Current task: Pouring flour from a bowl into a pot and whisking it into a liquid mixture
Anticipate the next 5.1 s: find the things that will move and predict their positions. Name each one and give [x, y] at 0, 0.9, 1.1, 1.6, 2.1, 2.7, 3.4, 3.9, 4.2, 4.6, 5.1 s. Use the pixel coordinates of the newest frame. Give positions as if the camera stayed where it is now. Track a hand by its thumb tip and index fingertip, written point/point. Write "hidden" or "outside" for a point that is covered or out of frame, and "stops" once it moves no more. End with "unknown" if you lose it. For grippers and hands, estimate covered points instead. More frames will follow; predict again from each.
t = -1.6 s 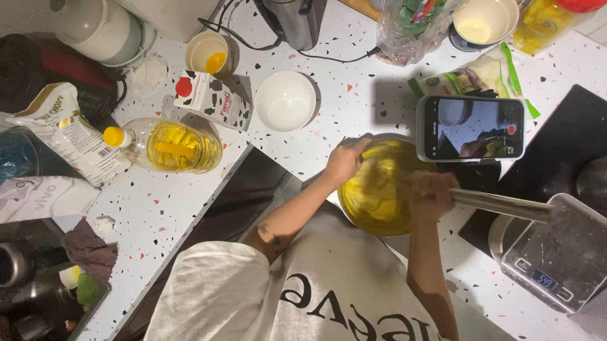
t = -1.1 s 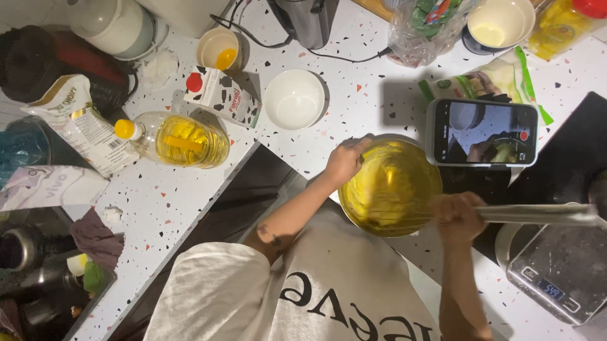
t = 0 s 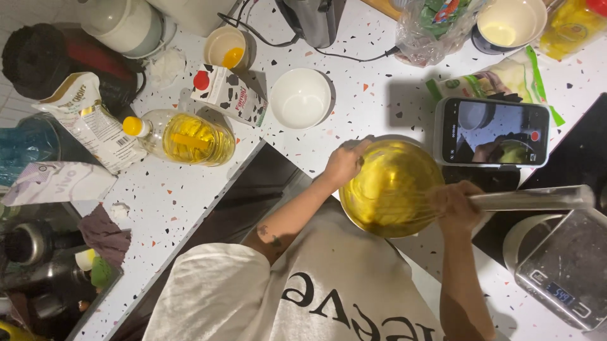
metal balloon whisk: [474, 202] [477, 198] [449, 201] [463, 199] [473, 195] [474, 214] [458, 196] [490, 213] [490, 221] [451, 194] [462, 195]
steel mixing bowl with yellow batter: [392, 187] [387, 181] [386, 185] [387, 188] [388, 183] [393, 171] [395, 181] [388, 176] [388, 171] [392, 178] [388, 180]
left hand: [358, 158]/[369, 142] [354, 154]/[363, 140] [356, 155]/[365, 139] [357, 155]/[368, 142] [361, 150]/[371, 143] [367, 209]/[341, 172] [352, 193]/[353, 151] [339, 186]/[347, 145] [350, 174]/[337, 137] [352, 206]/[341, 158] [347, 202]/[344, 153]
right hand: [443, 184]/[453, 207] [450, 175]/[455, 197] [419, 184]/[435, 205] [434, 181]/[442, 207] [442, 179]/[448, 204] [471, 190]/[464, 198] [437, 172]/[447, 201] [463, 193]/[473, 211] [484, 197]/[474, 213] [450, 173]/[437, 189] [437, 172]/[444, 194]

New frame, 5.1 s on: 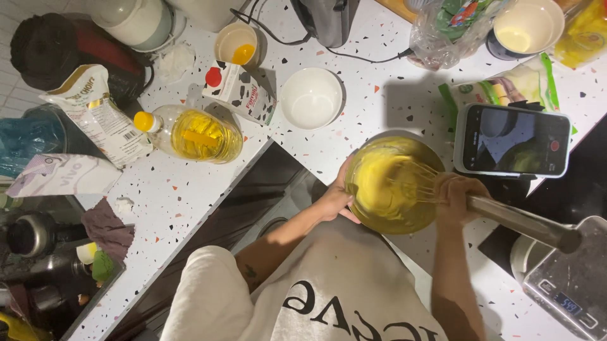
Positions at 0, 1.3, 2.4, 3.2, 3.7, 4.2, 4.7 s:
metal balloon whisk: [470, 203] [467, 217] [471, 216] [513, 227] [496, 211] [459, 213] [463, 208]
steel mixing bowl with yellow batter: [396, 184] [412, 197] [407, 188] [409, 190] [409, 192] [413, 197] [417, 192]
left hand: [353, 204]/[352, 155] [368, 214]/[363, 168] [370, 211]/[360, 165] [371, 215]/[360, 170] [368, 211]/[361, 165] [373, 206]/[366, 164] [375, 206]/[370, 162]
right hand: [446, 178]/[452, 202] [446, 191]/[448, 218] [447, 198]/[459, 224] [499, 199]/[498, 225] [475, 196]/[468, 215] [429, 201]/[438, 223] [441, 185]/[445, 208]

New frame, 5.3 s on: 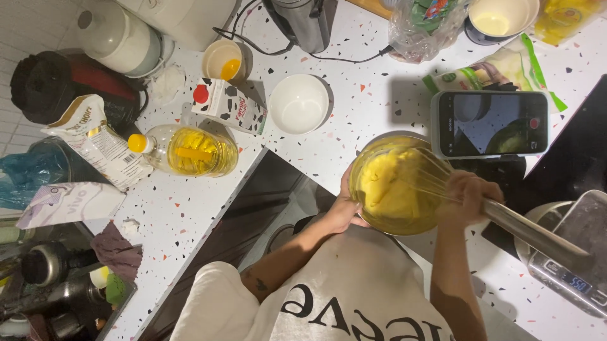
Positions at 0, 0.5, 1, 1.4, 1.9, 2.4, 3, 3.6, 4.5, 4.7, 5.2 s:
metal balloon whisk: [482, 206] [470, 198] [470, 199] [471, 218] [477, 218] [517, 226] [509, 228] [486, 221] [458, 189] [475, 189] [456, 200]
steel mixing bowl with yellow batter: [401, 185] [396, 183] [401, 190] [408, 192] [410, 192] [400, 178] [386, 167] [386, 165] [381, 161] [377, 165] [386, 188]
left hand: [360, 211]/[351, 165] [357, 210]/[344, 167] [362, 214]/[352, 168] [365, 215]/[356, 170] [367, 220]/[360, 174] [360, 206]/[356, 164] [351, 201]/[343, 162] [353, 200]/[343, 162] [351, 195]/[334, 163] [346, 198]/[329, 162] [347, 213]/[338, 166]
right hand: [473, 183]/[476, 198] [442, 179]/[452, 206] [445, 186]/[461, 207] [454, 192]/[450, 212] [476, 200]/[468, 217] [534, 220]/[534, 238] [566, 252]/[544, 262] [490, 211]/[480, 223] [435, 173]/[442, 192] [463, 165]/[460, 184] [426, 186]/[439, 203]

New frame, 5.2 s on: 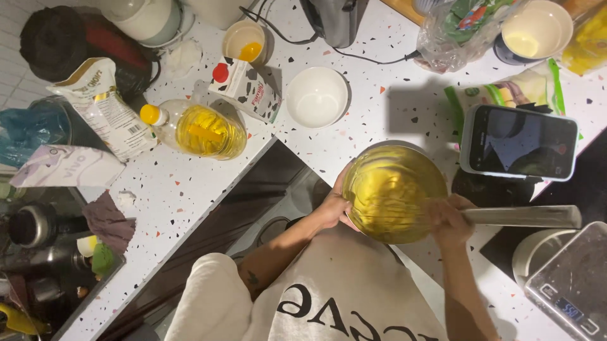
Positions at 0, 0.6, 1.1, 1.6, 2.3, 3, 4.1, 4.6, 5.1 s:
metal balloon whisk: [467, 216] [498, 225] [479, 215] [472, 215] [459, 213] [476, 215] [533, 272] [469, 208] [470, 218]
steel mixing bowl with yellow batter: [395, 193] [405, 194] [406, 195] [409, 197] [413, 203] [408, 191] [407, 189] [406, 191] [407, 195]
left hand: [352, 213]/[349, 164] [362, 217]/[354, 170] [366, 217]/[356, 172] [369, 219]/[361, 172] [373, 222]/[364, 176] [369, 220]/[356, 173] [356, 200]/[347, 158] [364, 213]/[365, 197] [365, 189]/[370, 159]
right hand: [438, 197]/[449, 217] [472, 209]/[481, 230] [461, 205]/[464, 227] [446, 195]/[454, 216] [436, 193]/[440, 215] [470, 195]/[465, 214] [549, 265]/[538, 279] [458, 184]/[454, 202] [442, 205]/[448, 228]

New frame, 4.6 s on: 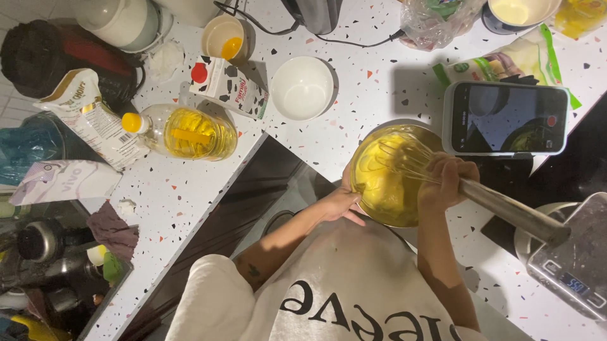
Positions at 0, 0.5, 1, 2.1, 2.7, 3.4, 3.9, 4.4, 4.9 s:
metal balloon whisk: [463, 186] [463, 196] [459, 202] [472, 219] [513, 224] [472, 194] [472, 197] [493, 215] [475, 221]
left hand: [361, 201]/[362, 185] [357, 177]/[361, 146] [356, 188]/[357, 149] [359, 192]/[356, 154] [356, 188]/[353, 151] [358, 188]/[357, 151] [360, 194]/[361, 157] stops
right hand: [450, 163]/[448, 182] [435, 186]/[442, 208] [453, 178]/[446, 198] [462, 197]/[463, 214] [535, 215]/[525, 234] [447, 176]/[457, 196] [462, 173]/[456, 192] [467, 196]/[471, 210] [464, 200]/[460, 216]

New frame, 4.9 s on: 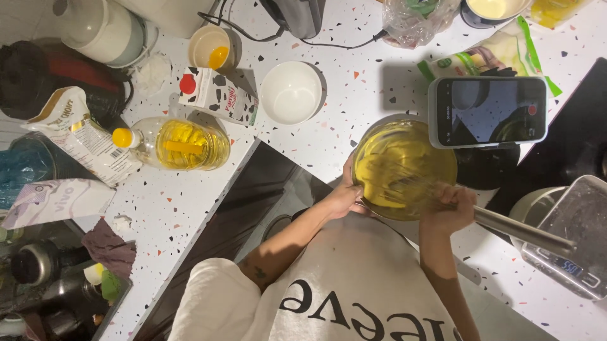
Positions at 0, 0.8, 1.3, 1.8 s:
metal balloon whisk: [469, 211] [520, 231] [519, 245] [432, 202]
steel mixing bowl with yellow batter: [404, 170] [392, 164] stops
left hand: [359, 195]/[355, 153] [356, 189]/[347, 155] [356, 192]/[347, 155] [352, 191]/[342, 153]
right hand: [457, 192]/[455, 207] [561, 247]/[543, 252] [571, 282]/[546, 277] [415, 180]/[416, 192]

